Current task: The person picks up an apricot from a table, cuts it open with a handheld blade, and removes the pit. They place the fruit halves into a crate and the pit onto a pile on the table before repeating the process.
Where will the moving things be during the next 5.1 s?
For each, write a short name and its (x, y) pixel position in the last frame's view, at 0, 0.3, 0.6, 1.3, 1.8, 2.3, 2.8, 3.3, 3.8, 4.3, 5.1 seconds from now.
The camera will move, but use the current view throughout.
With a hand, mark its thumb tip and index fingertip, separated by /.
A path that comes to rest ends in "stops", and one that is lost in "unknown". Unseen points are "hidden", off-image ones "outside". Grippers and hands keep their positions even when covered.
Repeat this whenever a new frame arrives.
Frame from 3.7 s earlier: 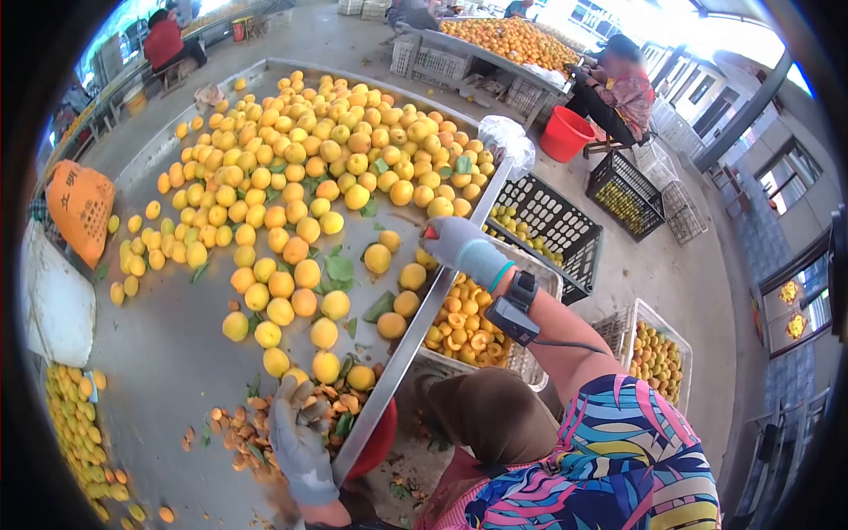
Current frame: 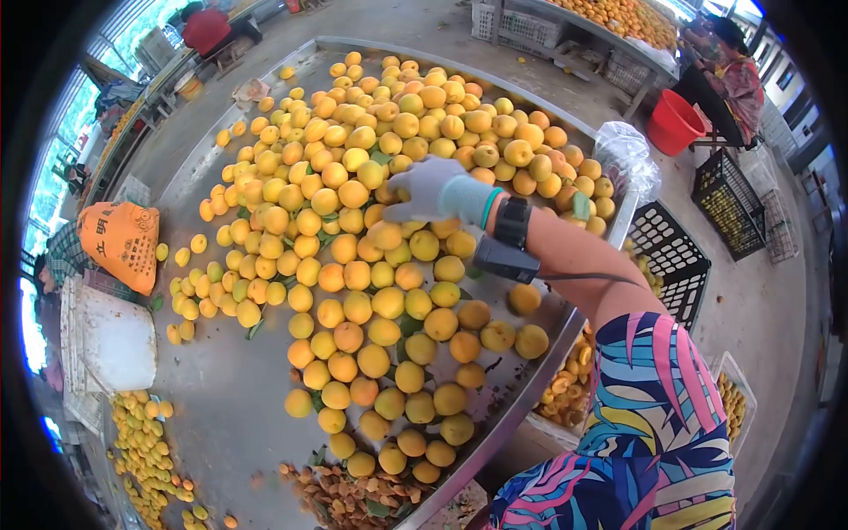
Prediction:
red-handled curved knife: hidden hidden outside outside outside outside outside outside outside (376, 420) (346, 500)
orange-yellow apricot: hidden hidden hidden hidden hidden hidden hidden hidden hidden (385, 500) (349, 509)
heap of whole apricots: (391, 245) (412, 290) (344, 244) (342, 259) (367, 311) (304, 296) (327, 308) (369, 343) (382, 303) stops
left hand: outside/(325, 529) (329, 529)/(330, 526) outside/(324, 529) (335, 529)/(327, 525) (353, 527)/(344, 522) outside/(335, 527) (355, 529)/(328, 526) outside outside (397, 500)/(384, 495) (331, 519)/(340, 486)
right hand: (386, 218)/(397, 190) (393, 266)/(402, 247) (310, 180)/(314, 166) (302, 212)/(313, 192) (351, 308)/(360, 276) (221, 270)/(224, 247) (254, 285)/(275, 255) (290, 339)/(315, 311) (379, 507)/(364, 469) (381, 449)/(383, 441) (362, 528)/(345, 506)

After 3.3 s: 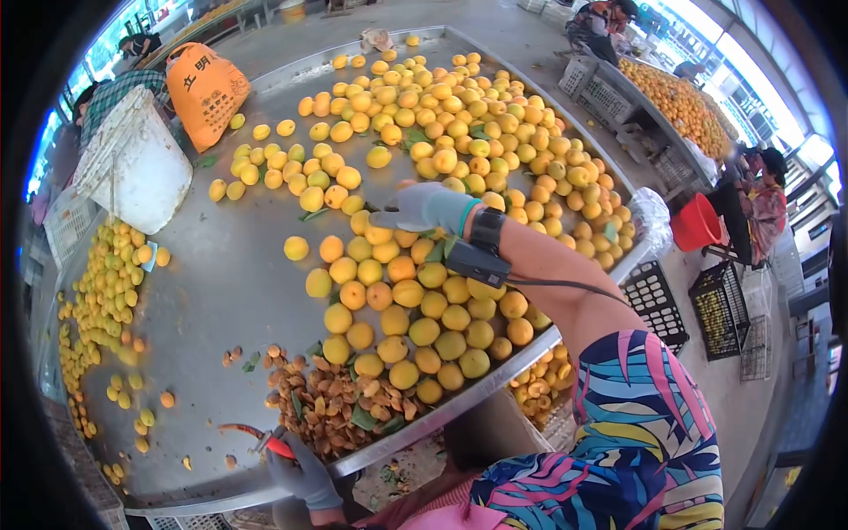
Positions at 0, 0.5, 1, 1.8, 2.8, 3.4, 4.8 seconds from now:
red-handled curved knife: (269, 441) (270, 441) (457, 283) (378, 366) (361, 427) (371, 420) (372, 414)
orange-yellow apricot: hidden hidden (406, 386) (364, 386) (318, 418) (341, 411) (343, 411)
left hand: (287, 436)/(287, 433) (305, 435)/(311, 442) (418, 390)/(408, 380) (337, 395)/(358, 366) (310, 433)/(314, 398) (338, 424)/(339, 385) (361, 420)/(334, 382)
right hand: (375, 218)/(396, 213) (408, 383)/(406, 343) (447, 314)/(445, 312) (377, 406)/(362, 382) (369, 451)/(358, 426) (387, 438)/(365, 399) (381, 430)/(362, 380)

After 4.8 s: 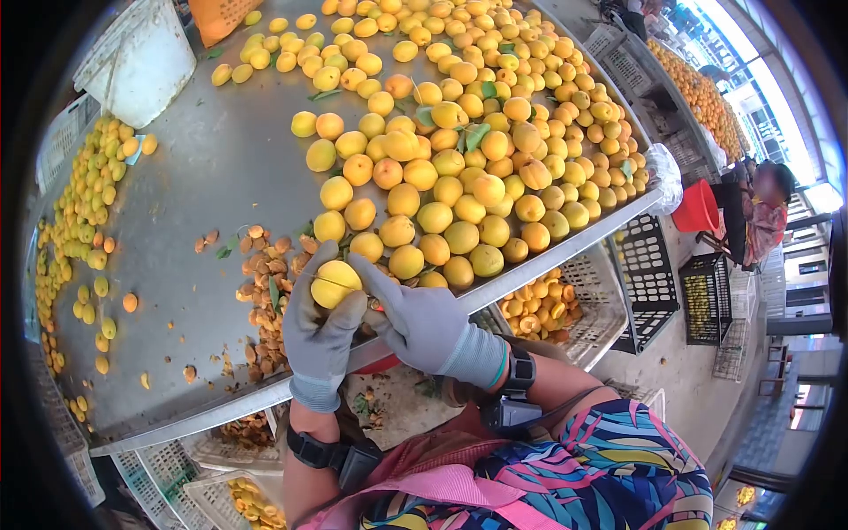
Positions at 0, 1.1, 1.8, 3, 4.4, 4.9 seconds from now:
red-handled curved knife: (368, 298) (383, 286) (384, 263) (354, 283) (331, 279) (324, 289)
orange-yellow apricot: (335, 284) (324, 277) (356, 300) (322, 313) (308, 284) (303, 297)
left hand: (359, 294)/(329, 248) (332, 285)/(322, 253) (390, 329)/(345, 262) (353, 338)/(308, 274) (307, 302)/(299, 261) (310, 310)/(299, 277)
right hand: (377, 323)/(363, 250) (382, 307)/(370, 242) (376, 299)/(365, 261) (344, 317)/(346, 268) (334, 301)/(332, 244) (326, 315)/(320, 252)

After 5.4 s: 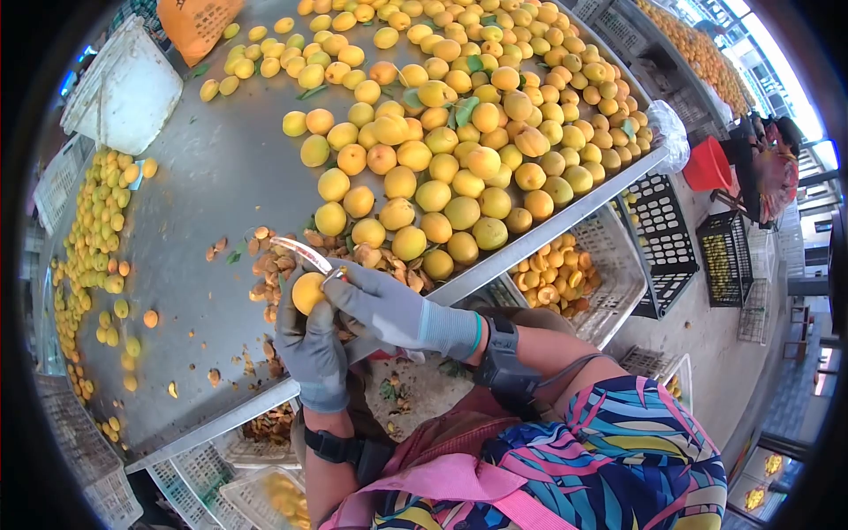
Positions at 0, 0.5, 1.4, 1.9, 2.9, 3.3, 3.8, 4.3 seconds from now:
red-handled curved knife: (326, 269) (352, 292) (352, 298) (350, 301) (343, 309) (344, 314) (342, 321) (341, 323)
orange-yellow apricot: (310, 293) (311, 294) (326, 291) (322, 295) (312, 303) (312, 304) (303, 311) (304, 314)
left hand: (319, 302)/(303, 272) (296, 317)/(303, 269) (321, 302)/(320, 266) (322, 309)/(319, 268) (335, 311)/(300, 271) (330, 310)/(305, 274) (326, 316)/(290, 283) (326, 309)/(302, 288)
right hand: (330, 286)/(318, 276) (355, 308)/(341, 277) (372, 322)/(348, 255) (364, 321)/(341, 252) (355, 327)/(331, 261) (351, 332)/(333, 264) (345, 335)/(324, 269) (344, 339)/(323, 272)

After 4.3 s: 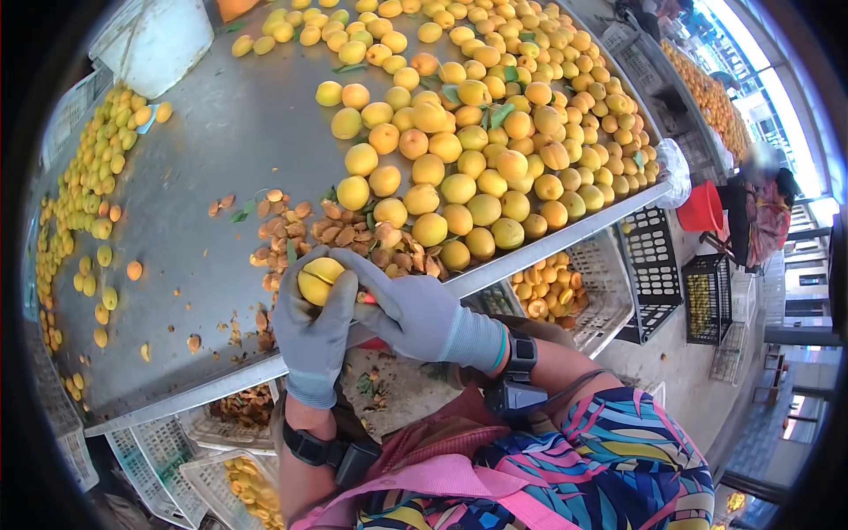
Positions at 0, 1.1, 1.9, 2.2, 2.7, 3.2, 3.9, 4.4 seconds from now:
red-handled curved knife: (360, 295) (603, 234) (428, 216) (414, 179) (396, 169) (418, 156) (422, 163) (450, 149)
orange-yellow apricot: (321, 281) (363, 287) (356, 271) (357, 272) (361, 274) (363, 280) (368, 291) (345, 256)
left hand: (348, 277)/(322, 253) (387, 288)/(368, 255) (395, 264)/(372, 250) (395, 265)/(372, 251) (402, 268)/(389, 247) (404, 283)/(396, 257) (405, 308)/(395, 266) (312, 231)/(350, 222)
right hand: (360, 313)/(351, 238) (579, 238)/(559, 232) (366, 214)/(382, 209) (363, 190)/(367, 190) (364, 184)/(347, 182) (399, 154)/(389, 207) (403, 166)/(399, 222) (438, 124)/(408, 147)

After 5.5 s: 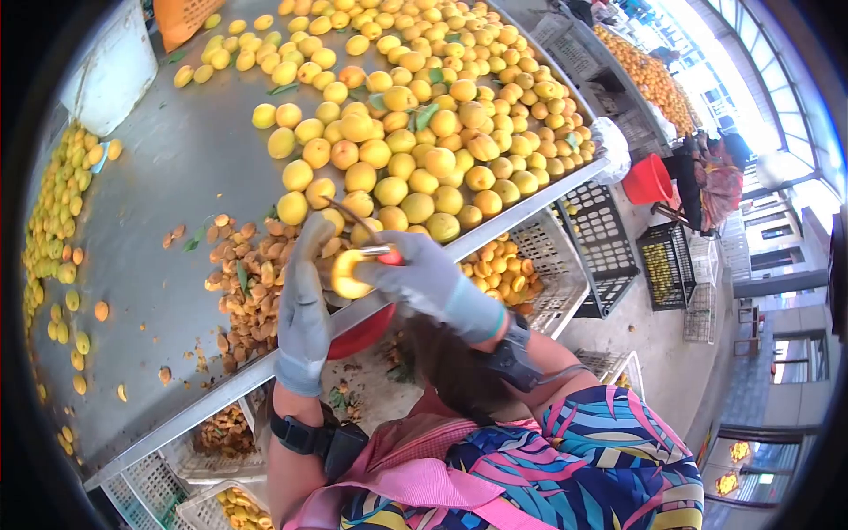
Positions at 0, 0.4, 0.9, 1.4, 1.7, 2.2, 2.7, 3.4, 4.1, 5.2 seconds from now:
red-handled curved knife: (376, 249) (540, 202) (449, 151) (344, 217) (325, 230) (325, 241) (318, 249) (324, 237) (318, 247) (306, 262)
greenish-yellow apricot: hidden hidden (428, 161) (306, 256) (287, 254) (298, 252) (285, 258) (296, 255) (275, 245) (276, 256)
left hand: (302, 263)/(318, 221) (259, 256)/(289, 232) (283, 244)/(302, 228) (289, 254)/(307, 228) (263, 257)/(280, 226) (276, 257)/(296, 223) (276, 265)/(281, 232) (291, 263)/(283, 234) (251, 256)/(275, 219) (286, 263)/(278, 232)
right hand: (360, 273)/(366, 265) (527, 226)/(531, 205) (430, 166)/(433, 159) (324, 227)/(314, 217) (319, 244)/(312, 219) (317, 251)/(314, 209) (306, 261)/(311, 217) (310, 251)/(316, 196) (312, 262)/(303, 211) (306, 286)/(299, 213)

